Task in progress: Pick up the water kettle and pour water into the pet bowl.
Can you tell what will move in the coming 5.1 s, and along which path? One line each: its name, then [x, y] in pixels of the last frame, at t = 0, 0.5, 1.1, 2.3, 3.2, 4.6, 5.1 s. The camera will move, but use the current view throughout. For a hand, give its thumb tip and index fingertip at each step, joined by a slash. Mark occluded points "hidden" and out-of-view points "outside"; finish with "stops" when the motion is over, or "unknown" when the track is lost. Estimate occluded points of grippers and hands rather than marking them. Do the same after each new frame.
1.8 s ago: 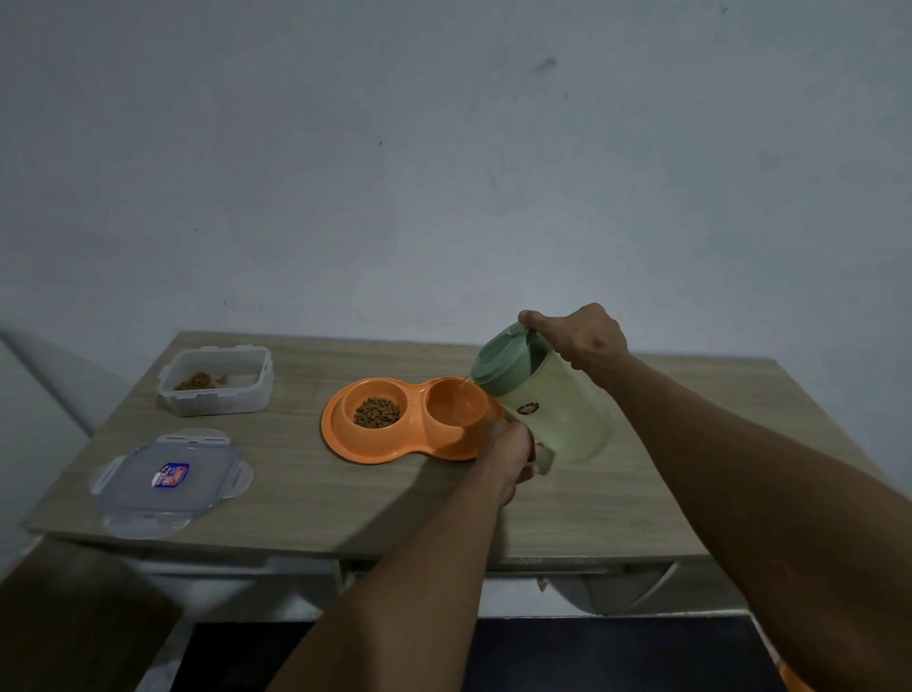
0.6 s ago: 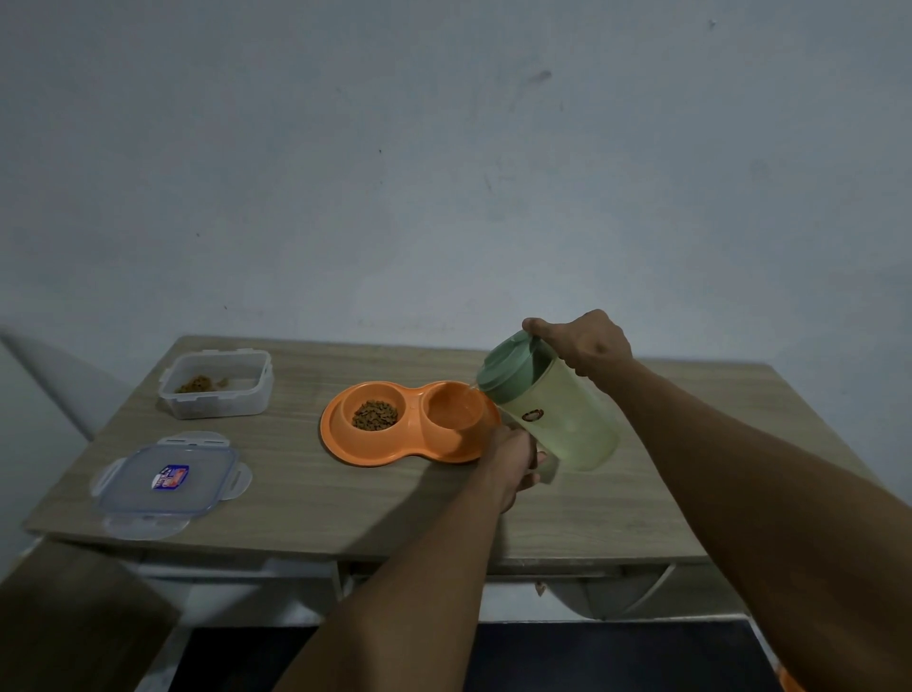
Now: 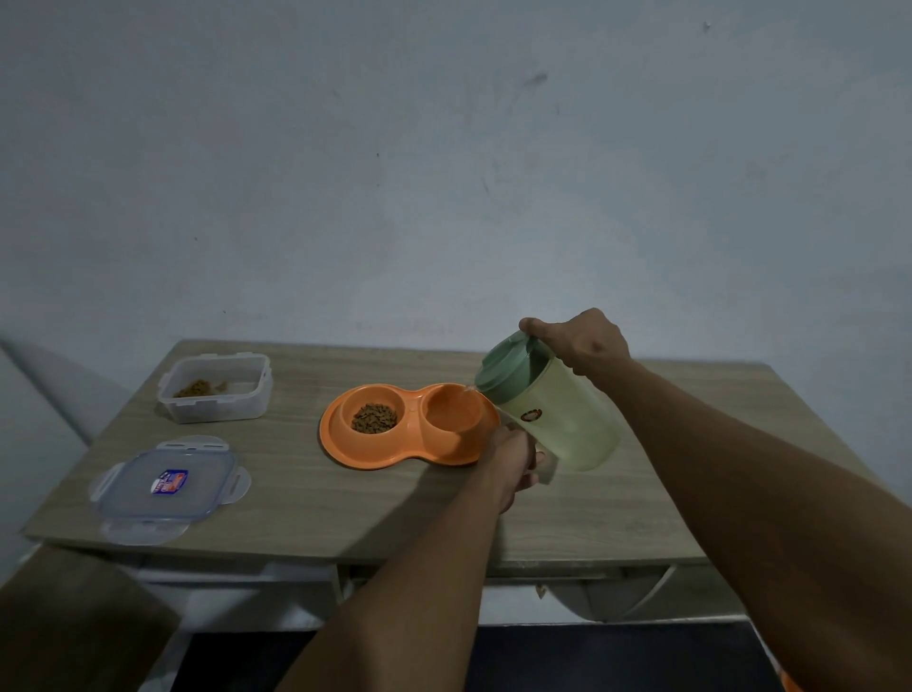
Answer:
green lidded water pitcher: [549, 402] [548, 400] [549, 399] [550, 398] [552, 397] [589, 405] [590, 383]
left hand: [529, 431]/[544, 420] [530, 429]/[541, 419] [528, 429]/[541, 417] [529, 429]/[538, 417] [530, 428]/[539, 417] [586, 365]/[584, 366] [587, 354]/[584, 349]
right hand: [522, 321]/[559, 346] [521, 317]/[558, 344] [520, 317]/[560, 341] [520, 315]/[557, 341] [523, 314]/[560, 343] [639, 372]/[624, 396] [649, 368]/[622, 391]

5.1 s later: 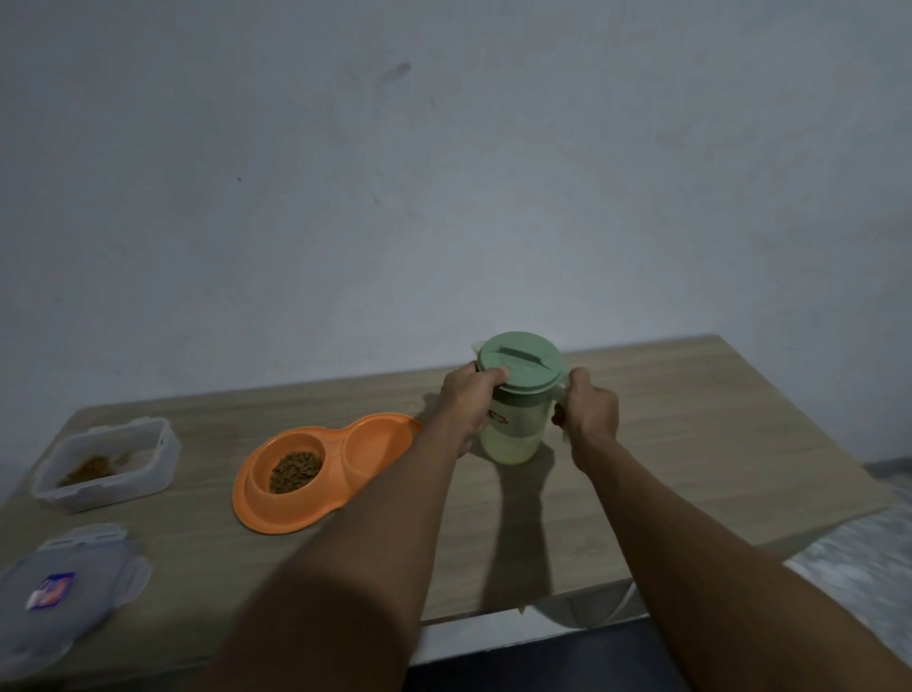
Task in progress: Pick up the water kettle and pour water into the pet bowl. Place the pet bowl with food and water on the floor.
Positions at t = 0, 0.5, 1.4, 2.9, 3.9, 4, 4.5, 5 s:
orange double pet bowl: [335, 468] [335, 468] [335, 468] [348, 477] [461, 557] [483, 588] outside outside
left hand: [507, 370]/[507, 362] [505, 368]/[504, 359] [313, 396]/[301, 385] [275, 482]/[258, 512] [377, 543]/[353, 566] [396, 567]/[368, 591] outside outside
right hand: [578, 374]/[554, 403] [576, 367]/[552, 397] [404, 383]/[424, 383] [411, 450]/[442, 466] [554, 540]/[589, 562] [584, 582]/[619, 604] outside outside

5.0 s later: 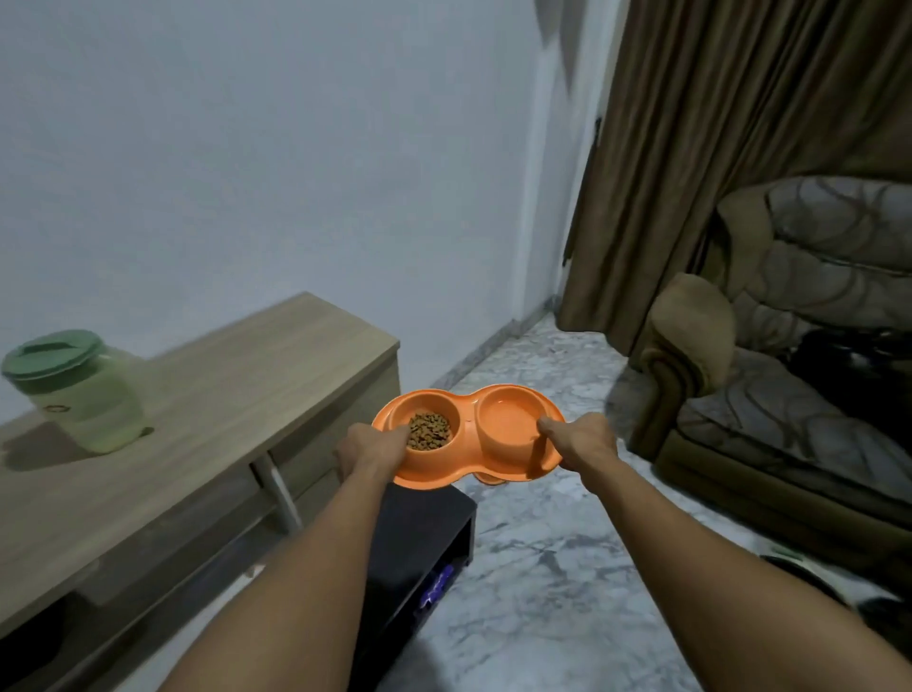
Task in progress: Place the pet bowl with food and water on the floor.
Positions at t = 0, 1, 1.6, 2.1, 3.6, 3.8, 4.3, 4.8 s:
orange double pet bowl: [469, 435] [547, 289] [529, 274] [496, 303] [459, 434] [457, 438] [453, 443] [451, 444]
left hand: [406, 427]/[387, 446] [515, 272]/[503, 287] [514, 265]/[507, 280] [484, 294]/[478, 313] [454, 436]/[457, 445] [451, 439]/[453, 449] [447, 443]/[450, 454] [449, 442]/[448, 457]
right hand: [533, 417]/[558, 438] [590, 270]/[606, 280] [560, 247]/[568, 255] [525, 272]/[534, 274] [478, 408]/[482, 409] [476, 412]/[481, 412] stops

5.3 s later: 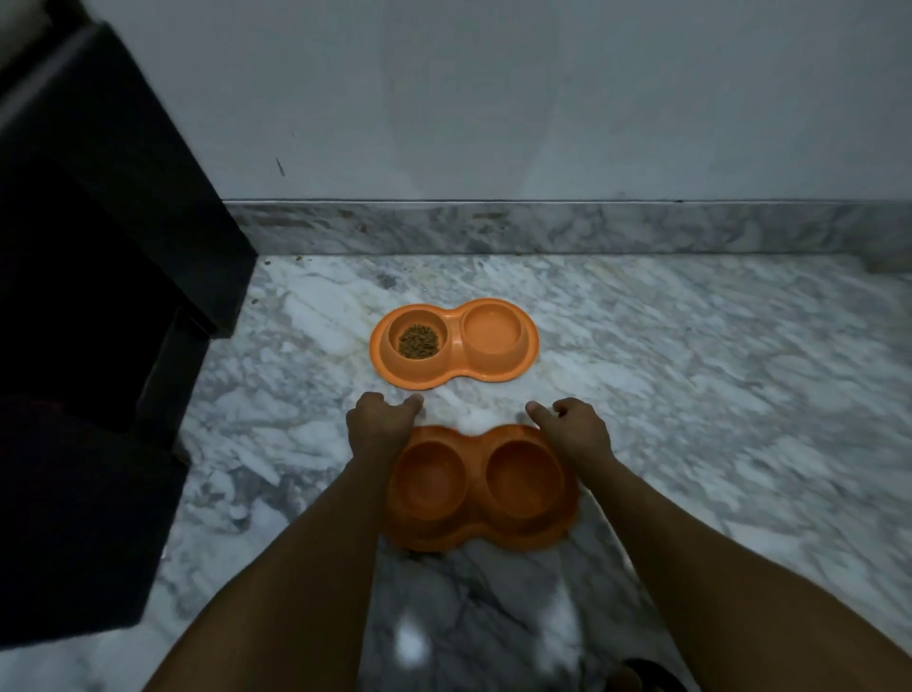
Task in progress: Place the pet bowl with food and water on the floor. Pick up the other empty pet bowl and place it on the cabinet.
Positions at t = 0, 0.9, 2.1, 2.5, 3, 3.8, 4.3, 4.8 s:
left hand: [418, 392]/[383, 400] [399, 473]/[362, 475] unknown
right hand: [528, 399]/[554, 405] [545, 464]/[553, 441] unknown

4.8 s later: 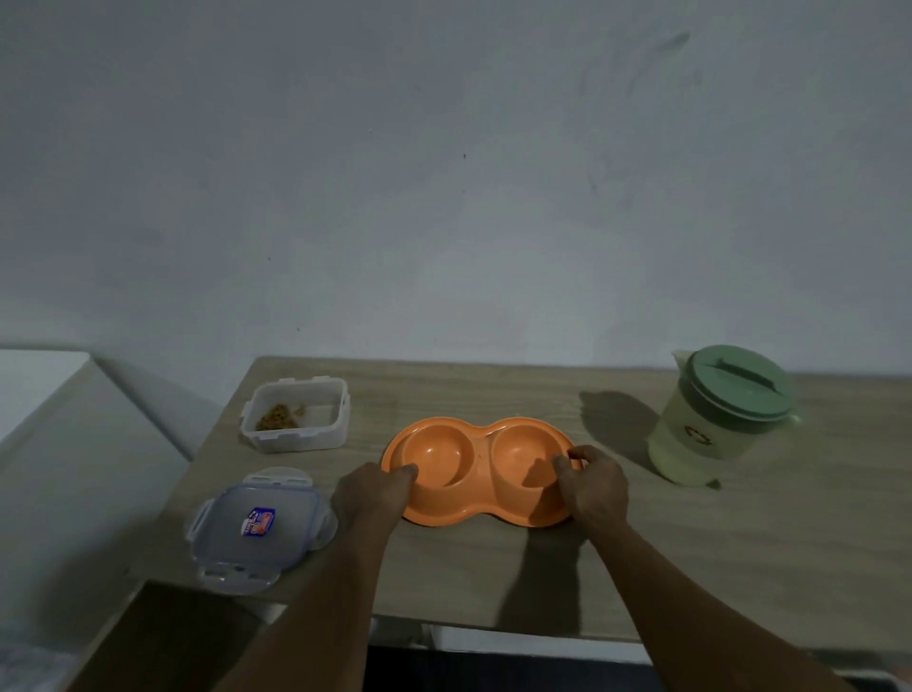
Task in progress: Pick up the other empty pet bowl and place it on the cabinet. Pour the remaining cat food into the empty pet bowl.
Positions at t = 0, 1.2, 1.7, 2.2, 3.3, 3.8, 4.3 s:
clear plastic food container: [296, 414] [296, 414] [296, 414] [307, 414] [468, 393] [487, 407] [488, 399]
left hand: [409, 462]/[391, 486] [346, 444]/[322, 451] [236, 413]/[226, 425] [242, 411]/[248, 421] [403, 390]/[408, 405] [428, 419]/[436, 432] [415, 497]/[407, 454]
right hand: [559, 453]/[571, 450] [507, 415]/[515, 411] [353, 425]/[344, 428] [339, 406]/[342, 423] [510, 379]/[514, 395] [511, 385]/[509, 408] [498, 379]/[524, 391]

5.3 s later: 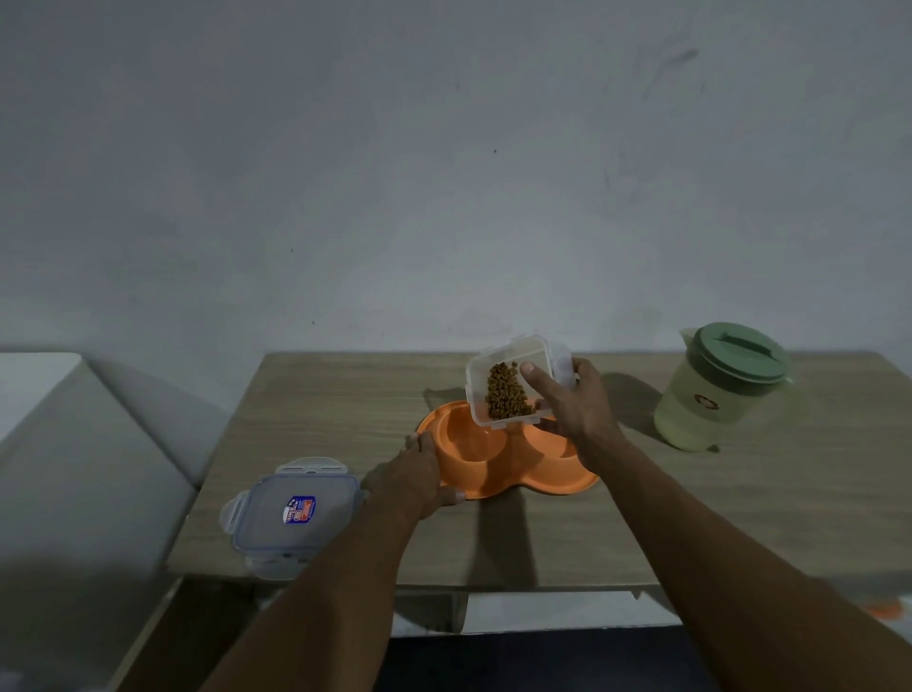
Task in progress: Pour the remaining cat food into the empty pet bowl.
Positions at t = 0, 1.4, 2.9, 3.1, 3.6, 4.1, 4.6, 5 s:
clear plastic food container: [517, 382] [512, 380] [519, 381] [517, 379] [522, 379] [523, 376] [538, 381] [530, 396]
left hand: [463, 495]/[423, 425] [462, 494]/[424, 422] [461, 492]/[423, 423] [462, 492]/[422, 422] [462, 493]/[424, 423] [463, 493]/[421, 424] [464, 495]/[427, 428] [445, 391]/[443, 412]
right hand: [525, 363]/[554, 358] [507, 369]/[544, 353] [509, 365]/[554, 351] [509, 359]/[554, 350] [514, 359]/[561, 354] [519, 359]/[559, 357] [555, 357]/[577, 378] [567, 367]/[554, 397]

